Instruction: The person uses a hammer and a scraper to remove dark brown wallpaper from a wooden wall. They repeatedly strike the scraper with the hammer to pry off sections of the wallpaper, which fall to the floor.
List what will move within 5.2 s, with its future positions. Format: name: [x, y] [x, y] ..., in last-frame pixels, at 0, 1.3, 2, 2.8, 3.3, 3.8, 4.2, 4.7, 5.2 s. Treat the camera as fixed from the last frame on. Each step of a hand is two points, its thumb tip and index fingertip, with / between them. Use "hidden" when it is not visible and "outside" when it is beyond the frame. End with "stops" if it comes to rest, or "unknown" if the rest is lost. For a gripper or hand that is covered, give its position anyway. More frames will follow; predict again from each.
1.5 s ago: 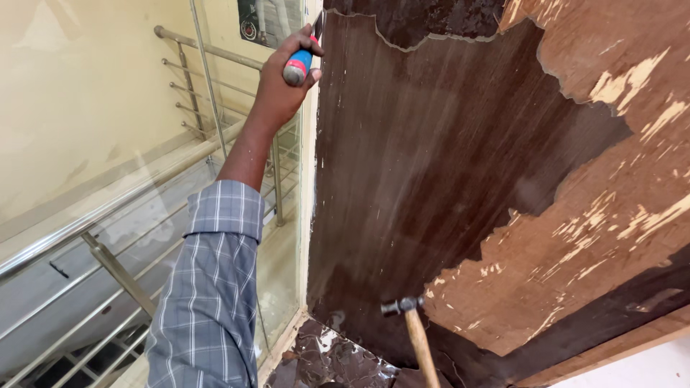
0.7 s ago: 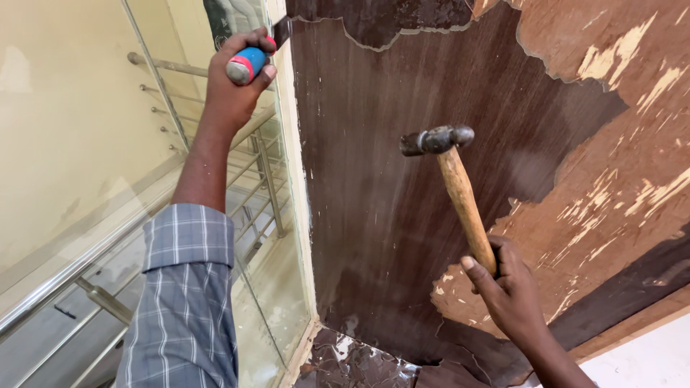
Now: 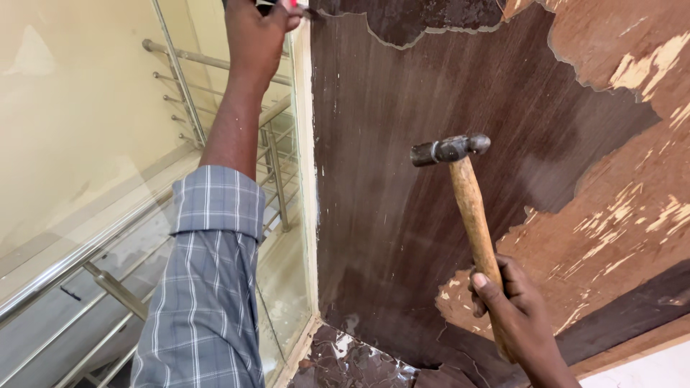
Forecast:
ball-peen hammer with wooden handle: [474, 221] [350, 186] [298, 171] [315, 137] [277, 178] [280, 181] [291, 186] [322, 151] [324, 163]
scraper with blue and pink handle: [289, 5] [279, 42] [277, 45] [283, 45] [282, 51] [282, 52] [281, 58] [285, 64] [286, 77]
left hand: [284, 1]/outside [293, 47]/[277, 29] [293, 52]/[276, 30] [294, 55]/[279, 32] [292, 56]/[278, 37] [294, 58]/[279, 38] [291, 64]/[276, 43] [293, 72]/[280, 55] [296, 79]/[282, 63]
right hand: [480, 277]/[475, 264] [386, 237]/[399, 211] [352, 198]/[367, 171] [351, 176]/[364, 150] [342, 203]/[354, 178] [342, 196]/[351, 178] [346, 197]/[354, 180] [359, 176]/[371, 159] [361, 190]/[373, 169]

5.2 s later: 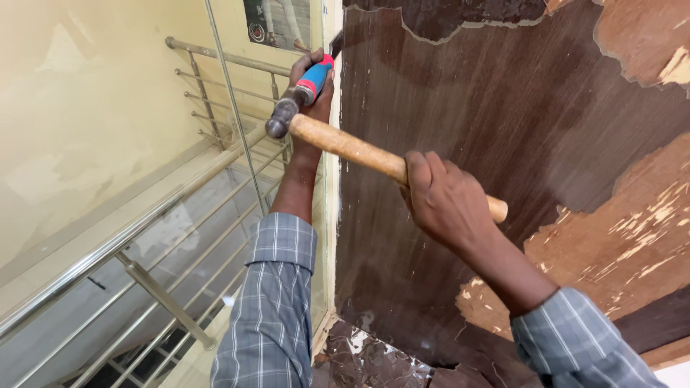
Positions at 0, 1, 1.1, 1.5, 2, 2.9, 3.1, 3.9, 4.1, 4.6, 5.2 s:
ball-peen hammer with wooden handle: [364, 154] [354, 205] [368, 176] [362, 189] [369, 176] [367, 189] [361, 219] [361, 233] [373, 200] [355, 225] [376, 207]
scraper with blue and pink handle: [322, 67] [323, 78] [323, 78] [322, 88] [321, 96] [323, 109] [325, 110] [325, 124] [323, 128] [322, 135] [325, 136]
left hand: [332, 69]/[320, 52] [330, 85]/[317, 66] [331, 86]/[318, 68] [330, 94]/[316, 76] [331, 98]/[316, 81] [329, 112]/[316, 99] [331, 116]/[318, 99] [332, 129]/[321, 115] [331, 130]/[319, 115] [329, 139]/[318, 127] [330, 141]/[320, 128]
right hand: [402, 182]/[415, 161] [403, 212]/[413, 192] [408, 191]/[416, 175] [400, 193]/[411, 179] [404, 191]/[414, 175] [402, 200]/[414, 189] [401, 212]/[411, 200] [405, 228]/[408, 213] [405, 207]/[415, 197] [396, 226]/[405, 216] [407, 208]/[416, 200]

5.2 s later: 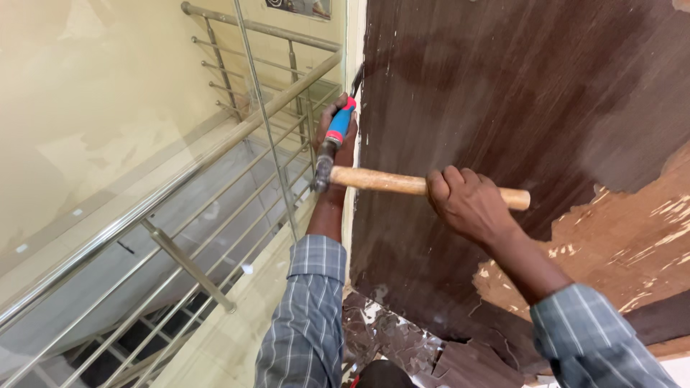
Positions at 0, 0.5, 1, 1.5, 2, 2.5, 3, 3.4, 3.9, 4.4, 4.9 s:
ball-peen hammer with wooden handle: [399, 184] [395, 188] [391, 203] [384, 226] [400, 196] [399, 199] [392, 213] [391, 218] [383, 236] [389, 237] [404, 207]
scraper with blue and pink handle: [347, 109] [348, 112] [347, 116] [349, 120] [348, 122] [348, 125] [347, 124] [348, 126] [350, 129] [352, 136] [352, 136]
left hand: [353, 114]/[342, 100] [354, 118]/[343, 102] [354, 123]/[343, 107] [356, 125]/[343, 110] [354, 129]/[343, 115] [353, 129]/[342, 114] [355, 128]/[344, 115] [354, 129]/[341, 117] [355, 134]/[345, 122] [357, 139]/[346, 125] [358, 143]/[348, 129]
right hand: [431, 187]/[441, 179] [426, 195]/[438, 187] [427, 205]/[437, 196] [422, 219]/[428, 206] [435, 200]/[443, 193] [428, 205]/[438, 199] [428, 213]/[434, 202] [428, 220]/[431, 206] [426, 235]/[430, 221] [428, 227]/[426, 216] [439, 207]/[442, 198]

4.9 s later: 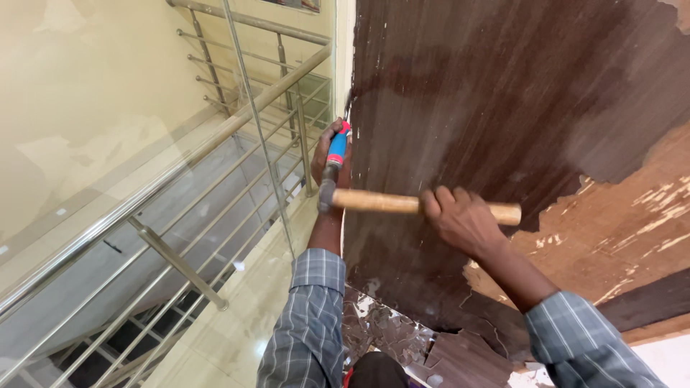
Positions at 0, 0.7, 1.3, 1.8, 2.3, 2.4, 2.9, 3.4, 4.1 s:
ball-peen hammer with wooden handle: [397, 204] [381, 239] [395, 199] [389, 209] [382, 228] [383, 241] [400, 209] [395, 233] [409, 218]
scraper with blue and pink handle: [343, 131] [341, 136] [341, 134] [343, 144] [345, 144] [346, 144] [345, 143] [342, 132] [343, 70]
left hand: [350, 139]/[339, 124] [346, 143]/[336, 128] [347, 145]/[337, 130] [347, 146]/[337, 132] [350, 149]/[339, 135] [350, 149]/[339, 134] [350, 150]/[339, 137] [349, 136]/[339, 121] [354, 76]/[341, 53]
right hand: [432, 204]/[436, 195] [424, 228]/[426, 217] [431, 198]/[434, 191] [421, 211]/[424, 201] [423, 227]/[422, 214] [422, 234]/[421, 220] [433, 209]/[437, 203] [431, 235]/[433, 219] [449, 221]/[459, 203]

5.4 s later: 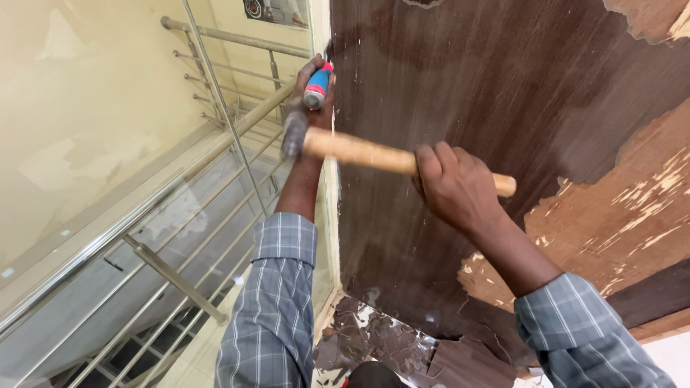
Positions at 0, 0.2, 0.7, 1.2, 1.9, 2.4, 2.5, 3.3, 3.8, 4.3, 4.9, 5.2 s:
ball-peen hammer with wooden handle: [377, 156] [391, 180] [470, 237] [537, 185] [655, 131] [663, 97] [664, 89] [587, 87] [515, 87] [495, 111] [551, 149] [570, 141]
scraper with blue and pink handle: [323, 74] [323, 83] [351, 13] outside outside outside outside outside outside [401, 31] [430, 59] [433, 67]
left hand: [334, 79]/[319, 59] [334, 88]/[319, 70] [383, 9]/[353, 5] outside [484, 11]/outside outside [477, 2]/outside [448, 5]/outside [440, 7]/outside [407, 38]/[413, 18] [431, 70]/[443, 51] [431, 77]/[444, 58]
right hand: [413, 168]/[425, 153] [424, 194]/[435, 179] [477, 281]/[476, 270] [538, 235]/[530, 228] [607, 180]/[592, 176] [594, 145]/[581, 140] [594, 140]/[581, 135] [547, 129]/[541, 130] [506, 126]/[503, 127] [488, 153]/[483, 155] [533, 185]/[527, 188] [548, 179]/[542, 181]

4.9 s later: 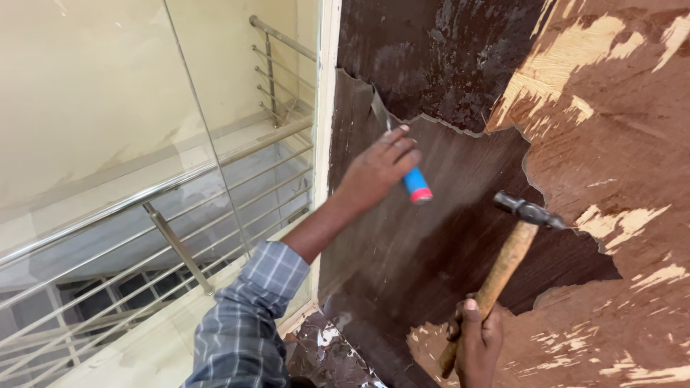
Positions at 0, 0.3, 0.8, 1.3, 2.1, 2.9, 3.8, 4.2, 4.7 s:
ball-peen hammer with wooden handle: [502, 272] [519, 273] [451, 251] [444, 244] [411, 234] outside outside outside outside
scraper with blue and pink handle: [401, 156] [404, 162] [407, 144] [392, 139] [378, 139] [319, 220] outside outside outside
broken piece of dark brown wallpaper: [354, 95] [354, 95] [354, 95] [346, 100] [345, 103] [276, 186] hidden hidden hidden
left hand: [401, 165]/[413, 154] [402, 170]/[415, 158] [405, 153]/[418, 133] [392, 145]/[399, 129] [376, 142]/[381, 129] [314, 223]/[325, 214] outside outside outside
right hand: [470, 301]/[469, 299] [484, 302]/[482, 299] [425, 281]/[426, 279] [413, 270]/[417, 265] [390, 262]/[395, 259] outside outside outside outside

